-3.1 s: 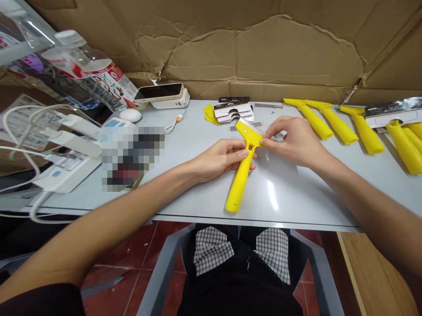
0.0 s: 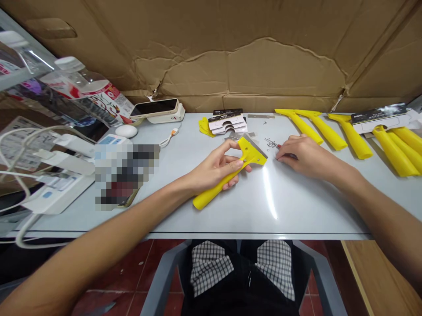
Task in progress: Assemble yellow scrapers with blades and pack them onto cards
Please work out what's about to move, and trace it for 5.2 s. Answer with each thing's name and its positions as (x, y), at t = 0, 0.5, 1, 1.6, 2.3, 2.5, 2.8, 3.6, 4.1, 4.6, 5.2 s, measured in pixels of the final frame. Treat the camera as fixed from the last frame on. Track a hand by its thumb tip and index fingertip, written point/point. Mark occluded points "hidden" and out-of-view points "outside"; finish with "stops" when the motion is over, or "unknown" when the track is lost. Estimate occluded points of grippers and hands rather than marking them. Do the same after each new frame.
yellow scraper with blade: (231, 172) (235, 181) (235, 185) (233, 186) (233, 175) (231, 172) stops
clear-handled screwdriver with red collar: (287, 154) (287, 154) (287, 154) (287, 154) (287, 154) (287, 154) (281, 148) (285, 141) (275, 152) (273, 152) (278, 148)
small metal screw: hidden (260, 157) (255, 161) (255, 161) (245, 148) (242, 144) stops
left hand: (249, 162)/(240, 155) (254, 168)/(245, 160) (260, 171)/(249, 162) (259, 171)/(249, 162) (249, 160)/(242, 153) (245, 157)/(242, 150) (246, 158)/(244, 151) (244, 155)/(238, 152) stops
right hand: (281, 157)/(277, 162) (266, 155)/(270, 161) (258, 157)/(261, 165) (260, 156)/(258, 162) (277, 134)/(279, 142) (285, 135)/(289, 142) (281, 144)/(283, 148) (289, 146)/(282, 144) (278, 155)/(268, 154) (276, 154)/(264, 154) (276, 152)/(272, 148)

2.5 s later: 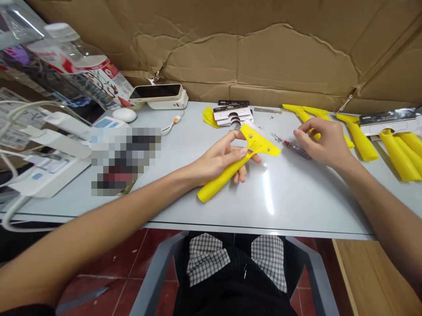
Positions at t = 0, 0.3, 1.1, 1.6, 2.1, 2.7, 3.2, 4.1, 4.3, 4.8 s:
clear-handled screwdriver with red collar: (293, 148) (289, 145) (296, 137) (286, 147) (283, 147) (292, 143) stops
right hand: (295, 131)/(297, 139) (289, 140)/(290, 144) (298, 143)/(291, 140) (286, 151)/(276, 150) (284, 150)/(273, 149) (287, 147)/(284, 143) (292, 151)/(295, 148) (293, 144)/(290, 146) (292, 152)/(291, 145) (293, 152)/(293, 144)

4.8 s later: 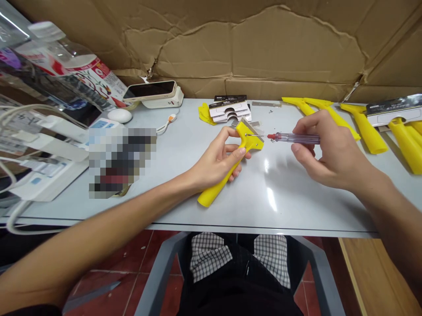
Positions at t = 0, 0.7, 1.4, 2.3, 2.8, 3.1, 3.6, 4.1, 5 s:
clear-handled screwdriver with red collar: (288, 137) (287, 137) (277, 149) (283, 145) (278, 140) (282, 133) (272, 110) (271, 118) (275, 114)
small metal screw: (246, 135) (245, 134) (250, 138) (248, 135) (248, 135) (246, 134) (242, 127) (243, 129) (246, 130)
right hand: (291, 147)/(292, 139) (290, 143)/(293, 141) (285, 152)/(273, 150) (287, 146)/(271, 144) (290, 145)/(273, 144) (289, 137)/(276, 147) (274, 111)/(260, 106) (271, 122)/(269, 117) (274, 119)/(267, 102)

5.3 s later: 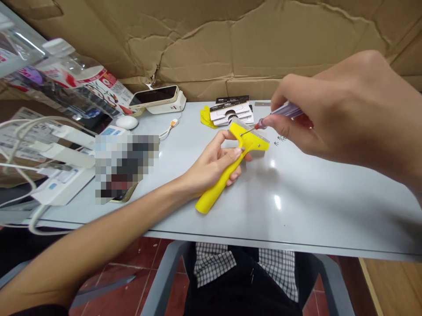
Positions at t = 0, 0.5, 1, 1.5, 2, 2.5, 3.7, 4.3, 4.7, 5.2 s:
clear-handled screwdriver with red collar: (275, 115) (274, 121) (273, 122) (273, 122) (274, 126) (268, 126) (281, 138) (277, 149) (306, 121) (305, 133)
small metal screw: (241, 135) (241, 134) (241, 135) (240, 135) (242, 136) (238, 134) (241, 137) (242, 137) (235, 128) (233, 129)
left hand: (248, 149)/(238, 143) (249, 148)/(237, 143) (249, 148)/(236, 142) (250, 148)/(236, 142) (250, 148)/(238, 143) (248, 146)/(235, 141) (246, 145)/(237, 143) (248, 148)/(243, 142) (242, 141)/(246, 140) (242, 140)/(246, 137)
right hand: (267, 119)/(276, 107) (269, 123)/(278, 107) (269, 128)/(272, 119) (272, 124)/(286, 126) (276, 134)/(271, 118) (269, 125)/(266, 126) (284, 147)/(280, 138) (281, 154)/(265, 144) (309, 131)/(303, 126) (303, 139)/(303, 137)

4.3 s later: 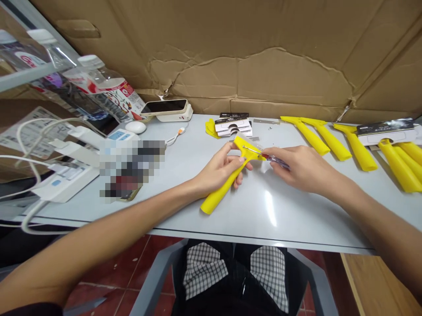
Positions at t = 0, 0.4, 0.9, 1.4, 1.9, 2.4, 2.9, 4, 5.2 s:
yellow scraper with blade: (233, 175) (232, 169) (234, 168) (242, 168) (246, 171) (252, 164) (270, 149) (269, 153) (305, 121)
clear-handled screwdriver with red collar: (272, 159) (295, 138) (294, 147) stops
black and white packaging card: (233, 126) (233, 126) (233, 126) (233, 126) (233, 126) (233, 126) (233, 126) hidden (267, 162)
small metal screw: (244, 147) (239, 139) (237, 140) hidden hidden hidden hidden hidden hidden
left hand: (249, 156)/(244, 152) (243, 150)/(246, 150) (243, 150)/(247, 147) (244, 151)/(246, 148) (251, 156)/(247, 149) (248, 154)/(249, 147) (217, 129)/(213, 123) unknown
right hand: (275, 163)/(261, 154) (297, 146)/(293, 141) (293, 152)/(293, 150) (291, 152)/(292, 147) (239, 191)/(243, 177) (243, 181)/(249, 176) (260, 160)/(264, 162) (260, 167)/(265, 162) (291, 125)/(298, 130)

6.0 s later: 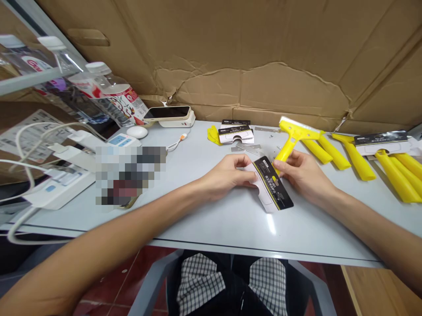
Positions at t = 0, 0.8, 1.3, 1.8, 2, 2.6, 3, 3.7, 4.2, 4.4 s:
yellow scraper with blade: (288, 148) (281, 162) (271, 159) (251, 185) (249, 183) (246, 191) (250, 185) (254, 188) (256, 198) (254, 198)
black and white packaging card: (270, 185) (269, 208) (266, 191) (258, 170) (256, 166) (254, 162) (249, 150) (249, 150) (252, 165) (253, 167)
left hand: (259, 179)/(250, 171) (271, 207)/(265, 170) (267, 186)/(258, 159) (260, 166)/(248, 145) (259, 163)/(247, 139) (256, 159)/(249, 146) (248, 149)/(239, 139) (250, 150)/(239, 142) (251, 165)/(251, 162) (249, 165)/(251, 166)
right hand: (269, 163)/(274, 161) (281, 148)/(279, 158) (295, 145)/(296, 135) (281, 156)/(280, 147) (280, 158)/(282, 149) (274, 165)/(278, 158) (266, 168)/(265, 164) (253, 203)/(265, 177) (258, 205)/(249, 188) (258, 199)/(253, 187)

